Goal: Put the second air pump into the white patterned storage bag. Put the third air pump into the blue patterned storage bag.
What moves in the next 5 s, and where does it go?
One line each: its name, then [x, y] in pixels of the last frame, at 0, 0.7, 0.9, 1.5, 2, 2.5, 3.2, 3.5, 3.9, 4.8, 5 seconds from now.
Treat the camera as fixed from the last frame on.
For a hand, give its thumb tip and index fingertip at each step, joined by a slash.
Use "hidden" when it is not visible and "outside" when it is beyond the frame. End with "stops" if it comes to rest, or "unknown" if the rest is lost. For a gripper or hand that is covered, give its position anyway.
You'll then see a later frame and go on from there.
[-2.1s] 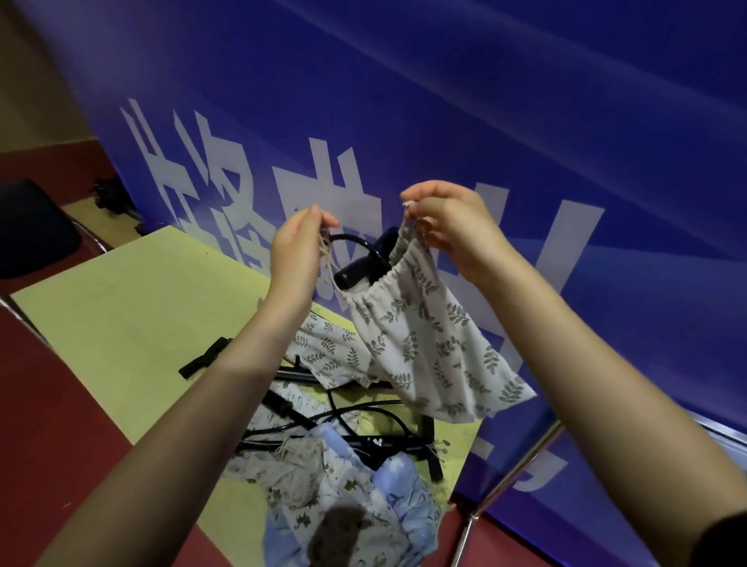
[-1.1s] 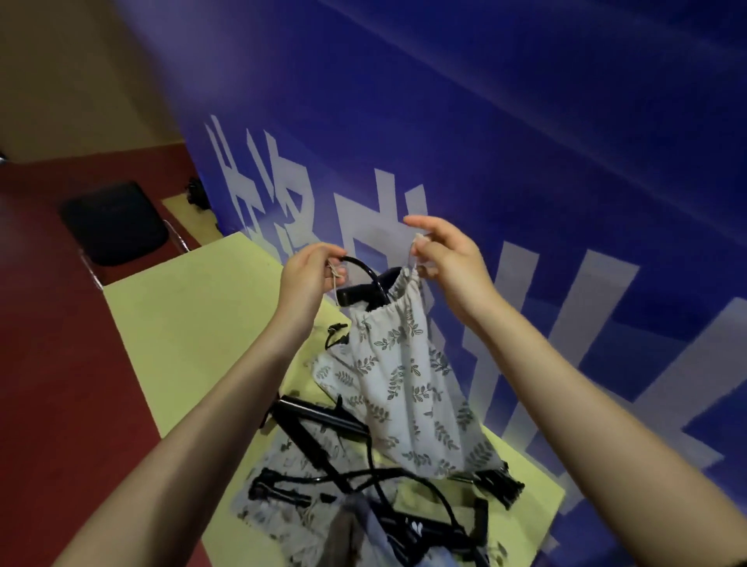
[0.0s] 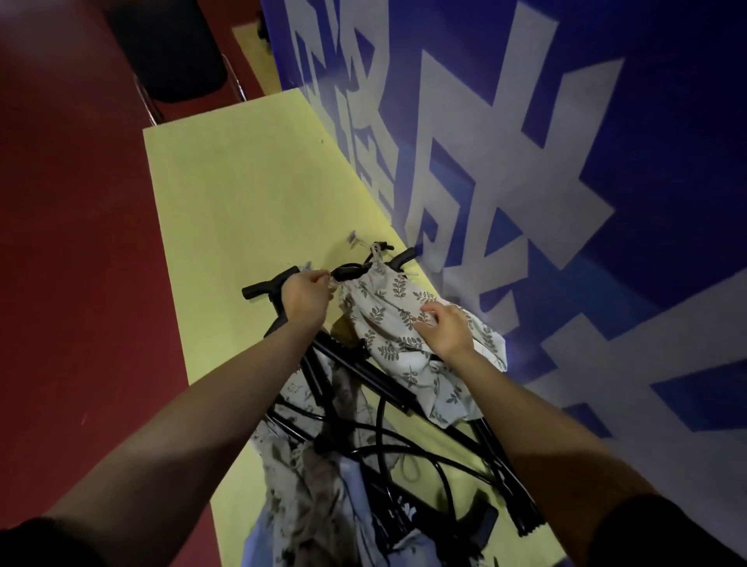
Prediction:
white leaf-patterned drawstring bag: [403, 333] [422, 318] stops
white brown-patterned drawstring bag: [309, 497] [309, 497] [309, 497] [324, 557] outside [354, 510] [348, 420] [332, 435] [355, 479] [351, 493] [352, 495]
left hand: [322, 275]/[329, 277] [335, 404]/[341, 399] [318, 441]/[318, 443] [292, 480]/[283, 464] [300, 459]/[313, 454] [344, 413]/[372, 432] [315, 332]/[332, 320] [320, 374]/[331, 386] [322, 457]/[311, 478] [317, 488]/[302, 528] [317, 480]/[300, 520]
right hand: [413, 324]/[419, 312] [441, 408]/[425, 406] [448, 460]/[430, 457] [346, 521]/[363, 506] [373, 508]/[365, 518] [382, 461]/[380, 419] [422, 393]/[410, 401] [388, 426]/[376, 439] [499, 483]/[484, 491] [456, 443]/[470, 426] [436, 443]/[459, 431]

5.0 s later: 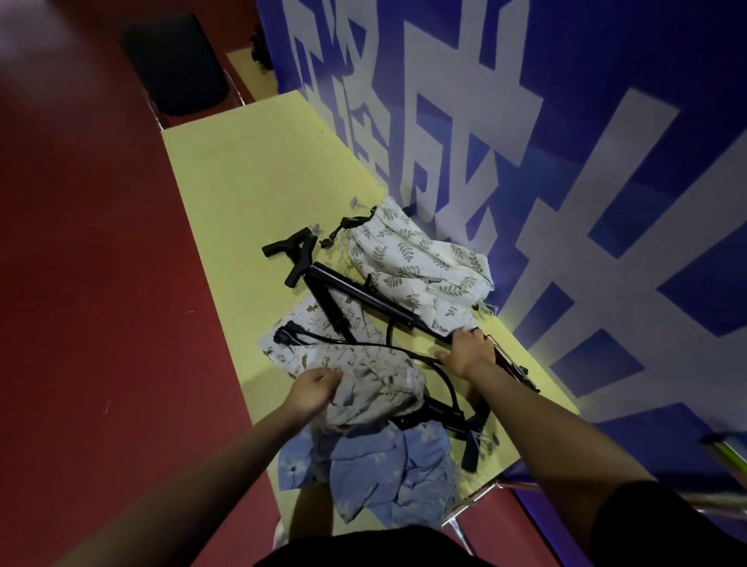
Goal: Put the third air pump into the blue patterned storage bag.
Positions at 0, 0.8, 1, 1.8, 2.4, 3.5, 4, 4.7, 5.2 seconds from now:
white brown-patterned drawstring bag: [368, 386] [370, 379] [367, 379] [371, 382] [372, 381] [360, 358] [355, 289] [330, 346] [363, 400]
left hand: [338, 370]/[328, 393] [350, 353]/[344, 378] [336, 353]/[329, 374] [334, 348]/[330, 368] [341, 343]/[338, 364] [341, 314]/[351, 318] [306, 235]/[321, 227] [306, 286]/[312, 300] [329, 324]/[329, 353]
right hand: [435, 349]/[454, 342] [439, 311]/[451, 319] [445, 314]/[451, 315] [451, 331]/[449, 332] [445, 340]/[449, 331] [373, 363]/[384, 355] [399, 284]/[399, 247] [372, 339]/[380, 347] [411, 324]/[410, 330]

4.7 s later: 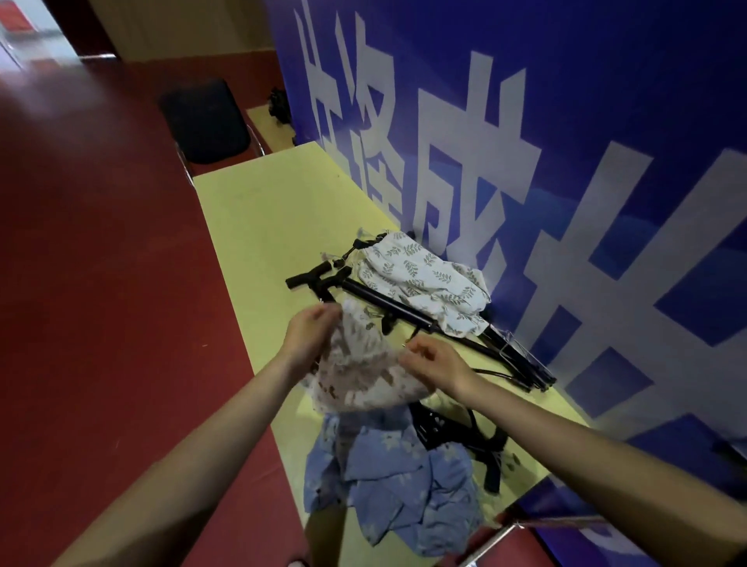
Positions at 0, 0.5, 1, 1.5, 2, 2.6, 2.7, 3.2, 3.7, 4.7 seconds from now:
white brown-patterned drawstring bag: [360, 368] [391, 428] stops
black T-handle air pump: [397, 309] [397, 309] [386, 298] [388, 298] [381, 267] [362, 287] [356, 292] [356, 307] [365, 322] [423, 301]
left hand: [340, 311]/[346, 324] [357, 349]/[356, 377] [336, 322]/[338, 328] [382, 312]/[390, 323] [391, 264]/[397, 276] [351, 268]/[359, 281] [342, 272]/[355, 287] [335, 277]/[347, 295] [343, 291]/[354, 304] [441, 291]/[442, 300]
right hand: [400, 360]/[408, 368] [432, 350]/[431, 355] [407, 329]/[410, 322] [425, 331]/[428, 316] [421, 312]/[422, 310] [475, 359]/[493, 372] [490, 345]/[499, 362] [545, 344]/[537, 348] [540, 357]/[519, 369] [547, 315]/[528, 327]

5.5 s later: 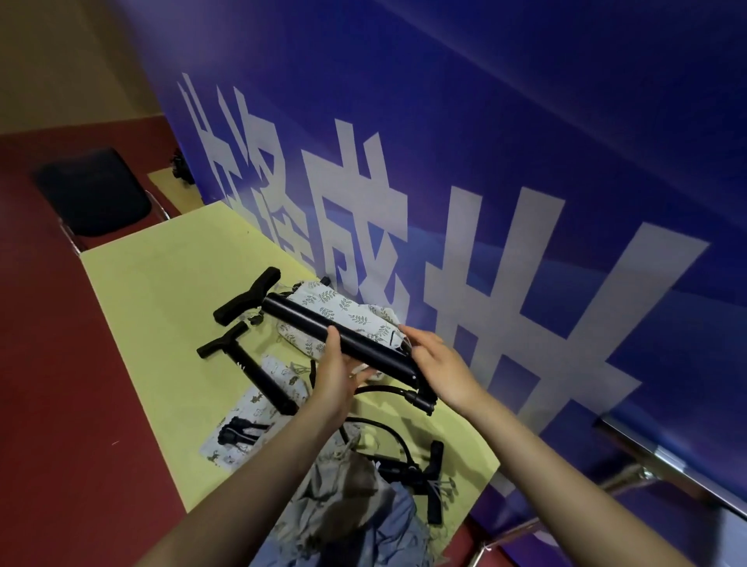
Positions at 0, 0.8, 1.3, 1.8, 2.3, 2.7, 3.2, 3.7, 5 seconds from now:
white brown-patterned drawstring bag: [333, 491] [333, 491] [330, 466] [280, 479] [242, 528] [239, 548] stops
black T-handle air pump: [338, 337] [388, 289] [395, 306] [352, 412] [382, 354] [380, 261] [365, 235] [397, 330] [383, 398]
blue floral drawstring bag: [338, 547] [338, 547] [338, 547] [312, 464] [294, 467] [286, 475] [289, 484] stops
left hand: [337, 327]/[365, 332] [340, 346]/[374, 371] [312, 373]/[319, 372] [287, 372]/[310, 375] [282, 429]/[269, 424] [261, 430]/[261, 435] [291, 341]/[317, 352] [328, 316]/[335, 303] [308, 350]/[313, 367]
right hand: [413, 344]/[396, 325] [411, 328]/[407, 334] [426, 349]/[424, 351] [357, 448]/[362, 451] [386, 405]/[395, 397] [373, 324]/[382, 310] [361, 307]/[372, 292] [407, 393]/[416, 385] [407, 422]/[412, 430]

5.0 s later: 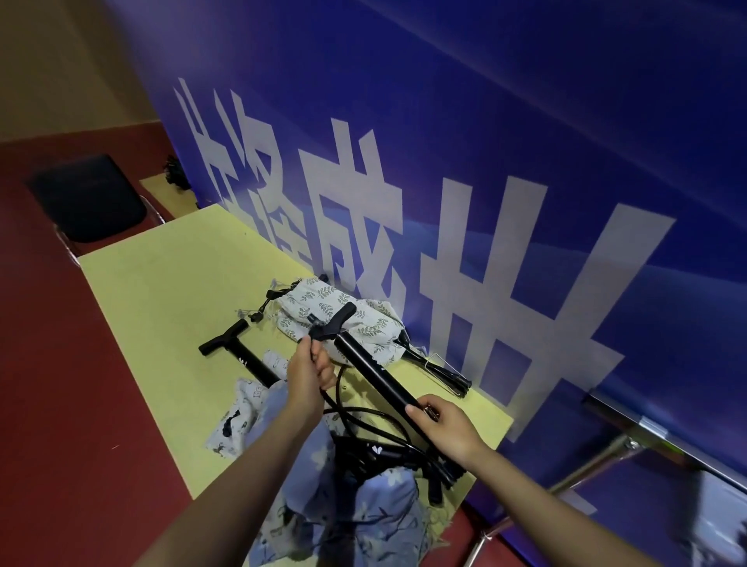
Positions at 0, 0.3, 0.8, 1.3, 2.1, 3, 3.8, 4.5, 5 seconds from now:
black T-handle air pump: [383, 383] [377, 388] [382, 384] [388, 385] [397, 392] stops
left hand: [310, 339]/[315, 354] [310, 325]/[323, 320] [318, 314]/[317, 322] [309, 318]/[308, 333] [327, 319]/[323, 330] [328, 314]/[327, 333] [330, 320]/[329, 326] [326, 312]/[326, 333] [332, 333]/[333, 350]
right hand: [406, 406]/[411, 414] [400, 405]/[405, 419] [396, 416]/[397, 420] [390, 424]/[396, 421] [398, 420]/[404, 428] [389, 421]/[405, 431] [394, 425]/[411, 433] [394, 419]/[414, 425] [397, 423]/[421, 426]

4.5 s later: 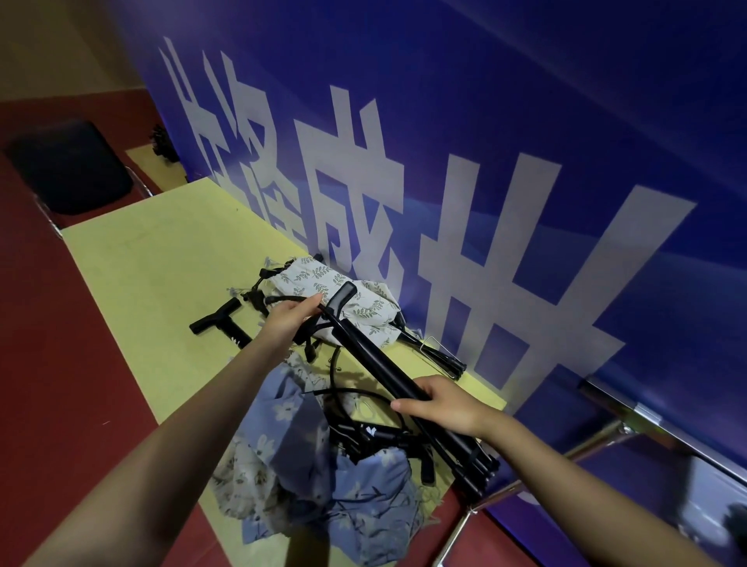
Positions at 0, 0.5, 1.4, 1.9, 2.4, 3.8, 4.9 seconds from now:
black T-handle air pump: [394, 380] [391, 379] [380, 372] [386, 379] [393, 386] [433, 389] [417, 361]
blue floral drawstring bag: [287, 433] [287, 433] [287, 433] [289, 431] [286, 411] [390, 395] [303, 379]
left hand: [322, 292]/[321, 314] [328, 314]/[329, 331] [301, 297]/[318, 292] [267, 411]/[249, 423] [274, 356]/[270, 382] [374, 403]/[365, 413] [330, 405]/[332, 415]
right hand: [390, 401]/[410, 408] [394, 405]/[417, 409] [365, 366]/[377, 382] [365, 373]/[372, 375] [374, 374]/[376, 378] [414, 376]/[417, 375] [401, 357]/[403, 354]

